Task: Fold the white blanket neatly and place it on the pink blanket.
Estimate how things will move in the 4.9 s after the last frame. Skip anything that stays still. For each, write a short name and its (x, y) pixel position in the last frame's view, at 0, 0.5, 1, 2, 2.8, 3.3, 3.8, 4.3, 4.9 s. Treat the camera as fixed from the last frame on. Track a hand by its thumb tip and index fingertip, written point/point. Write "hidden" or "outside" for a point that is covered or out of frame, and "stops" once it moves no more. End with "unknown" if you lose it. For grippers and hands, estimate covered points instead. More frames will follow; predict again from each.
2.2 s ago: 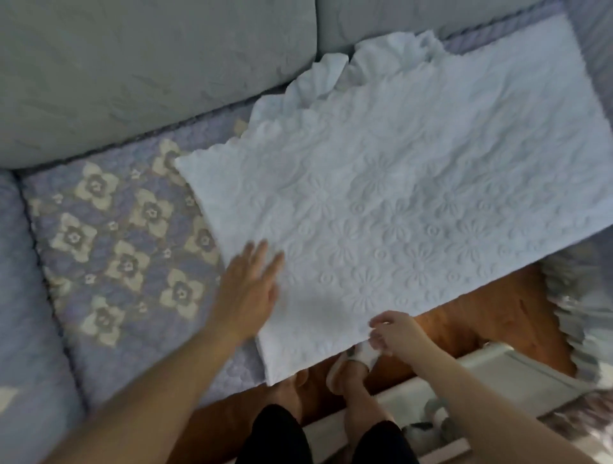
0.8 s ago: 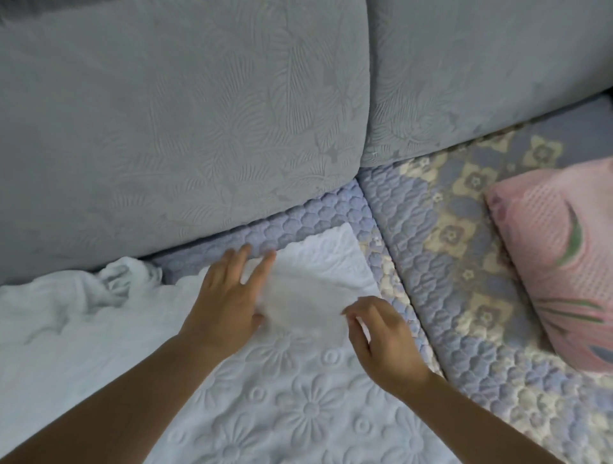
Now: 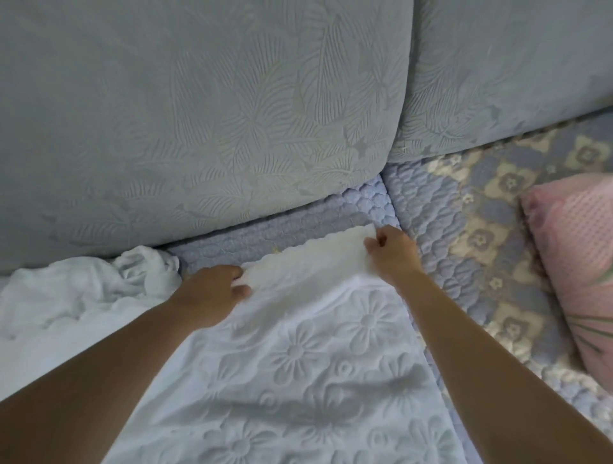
white floral-embossed blanket: (206, 392) (197, 399) (166, 436) (177, 420) (183, 420) (183, 420) (183, 420) (171, 445) (172, 444)
left hand: (249, 286)/(244, 283) (248, 292)/(227, 262) (325, 324)/(321, 255) (378, 242)/(379, 242) outside/(290, 431) outside outside outside outside
right hand: (370, 237)/(376, 248) (360, 232)/(373, 224) (332, 287)/(346, 263) outside (387, 452)/(404, 413) outside/(263, 458) outside/(144, 422) (86, 339)/(97, 330) (50, 340)/(59, 332)

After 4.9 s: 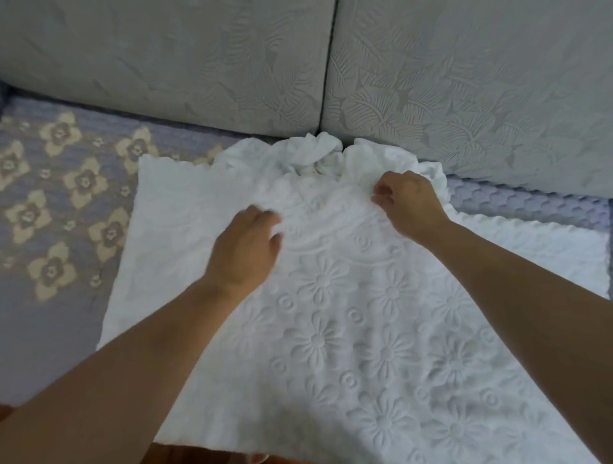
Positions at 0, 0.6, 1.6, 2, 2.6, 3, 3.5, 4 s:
white floral-embossed blanket: (354, 320) (349, 315) (345, 300) (389, 350) (408, 324) (446, 361) outside hidden
left hand: (276, 237)/(274, 224) (312, 174)/(306, 168) (91, 412)/(97, 398) (295, 439)/outside (361, 421)/(353, 404) outside unknown
right hand: (373, 196)/(379, 194) (390, 190)/(386, 186) (263, 377)/(269, 360) outside outside outside unknown

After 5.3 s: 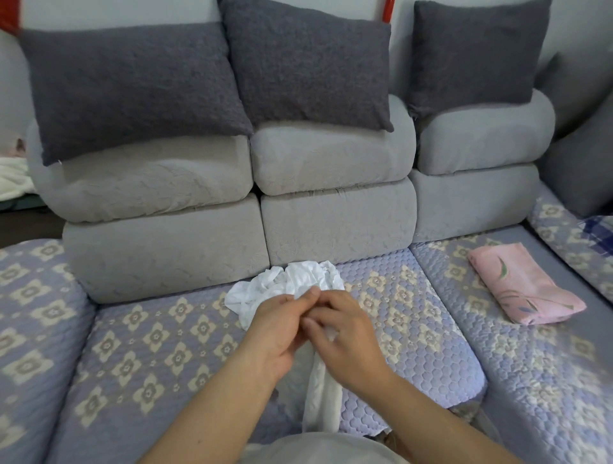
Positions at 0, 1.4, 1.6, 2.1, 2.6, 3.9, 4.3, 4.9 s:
white floral-embossed blanket: (318, 378) (396, 314) (430, 312) (511, 229) (472, 276) (405, 322) (403, 312) (401, 307)
left hand: (319, 290)/(322, 302) (277, 258)/(287, 258) (298, 245)/(306, 249) (408, 154)/(424, 150) (396, 305)/(402, 296) (358, 297)/(356, 298) (360, 285)/(363, 282) (357, 283)/(358, 279)
right hand: (307, 316)/(297, 313) (527, 296)/(513, 290) (596, 292)/(577, 285) outside (562, 346)/(558, 335) (369, 284)/(369, 287) (360, 282)/(359, 282) (367, 271)/(366, 271)

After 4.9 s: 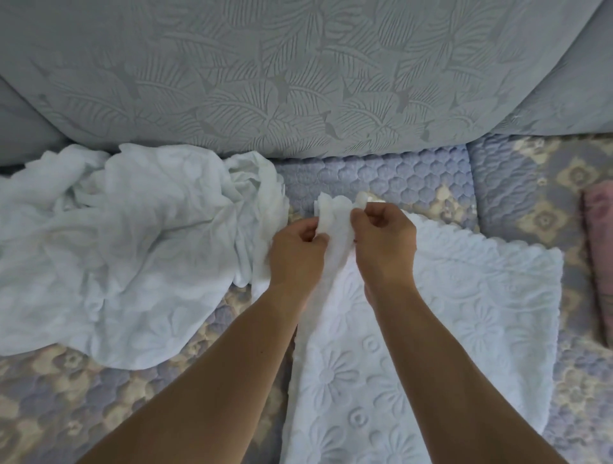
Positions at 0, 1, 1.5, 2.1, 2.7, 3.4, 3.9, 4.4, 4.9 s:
white floral-embossed blanket: (421, 344) (415, 347) (418, 342) (420, 347) (414, 347) (412, 358) (414, 365) (419, 375) (421, 389)
left hand: (323, 234)/(329, 220) (347, 295)/(339, 271) (342, 268)/(359, 236) (332, 236)/(347, 229) (330, 233)/(343, 222) (326, 373)/(302, 352) (307, 397)/(297, 398) (297, 417)/(290, 422) outside
right hand: (360, 209)/(357, 208) (349, 214)/(341, 193) (363, 217)/(344, 198) (349, 223)/(341, 206) (339, 202)/(343, 202) (346, 187)/(338, 186) (340, 190)/(343, 201) (345, 198)/(345, 201) (398, 209)/(402, 208)

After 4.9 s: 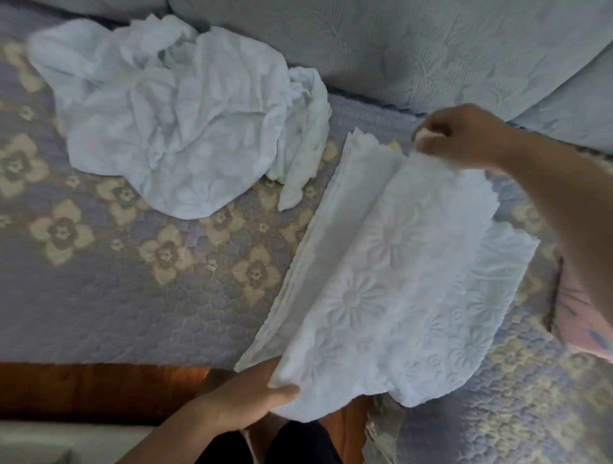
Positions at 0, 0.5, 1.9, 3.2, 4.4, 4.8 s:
white floral-embossed blanket: (393, 277) (380, 275) (424, 356) (418, 341) (416, 265) (416, 265)
left hand: (304, 382)/(305, 357) (263, 361)/(260, 386) (340, 437)/(316, 418) (297, 416)/(288, 407) (403, 265)/(406, 232) (387, 247)/(382, 216)
right hand: (418, 141)/(421, 143) (367, 131)/(360, 133) outside/(502, 463) outside (491, 261)/(512, 243) (501, 269)/(523, 255)

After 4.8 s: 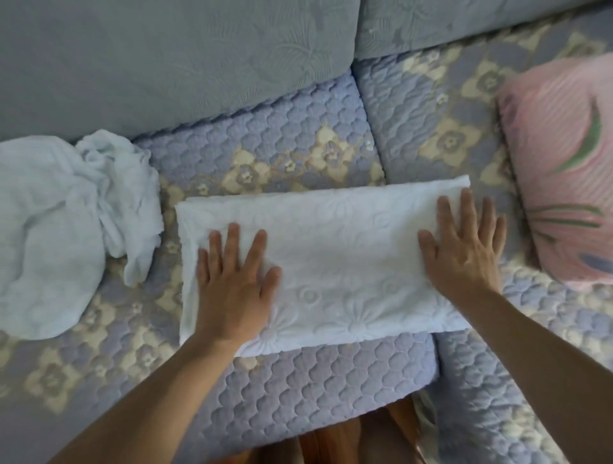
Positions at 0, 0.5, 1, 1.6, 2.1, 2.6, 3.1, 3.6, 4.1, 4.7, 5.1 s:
white floral-embossed blanket: (330, 268) (333, 259) (308, 271) (386, 258) (394, 256) (394, 256) (359, 277) (342, 291) (328, 292) (467, 285) outside
left hand: (271, 269)/(257, 236) (227, 248)/(188, 240) (187, 278)/(182, 278) (474, 284)/(462, 220) (419, 277)/(398, 230) (412, 267)/(395, 228) (326, 320)/(316, 299) (356, 331)/(332, 284) (358, 364)/(341, 373) (449, 318)/(482, 318) outside
right hand: (428, 228)/(452, 197) (308, 214)/(322, 189) (248, 239)/(266, 213) (414, 207)/(411, 209) (442, 217)/(463, 168) (439, 233)/(471, 198) (402, 298)/(415, 286) (398, 281)/(433, 234) (360, 259)/(368, 219) (592, 282)/(548, 263) outside

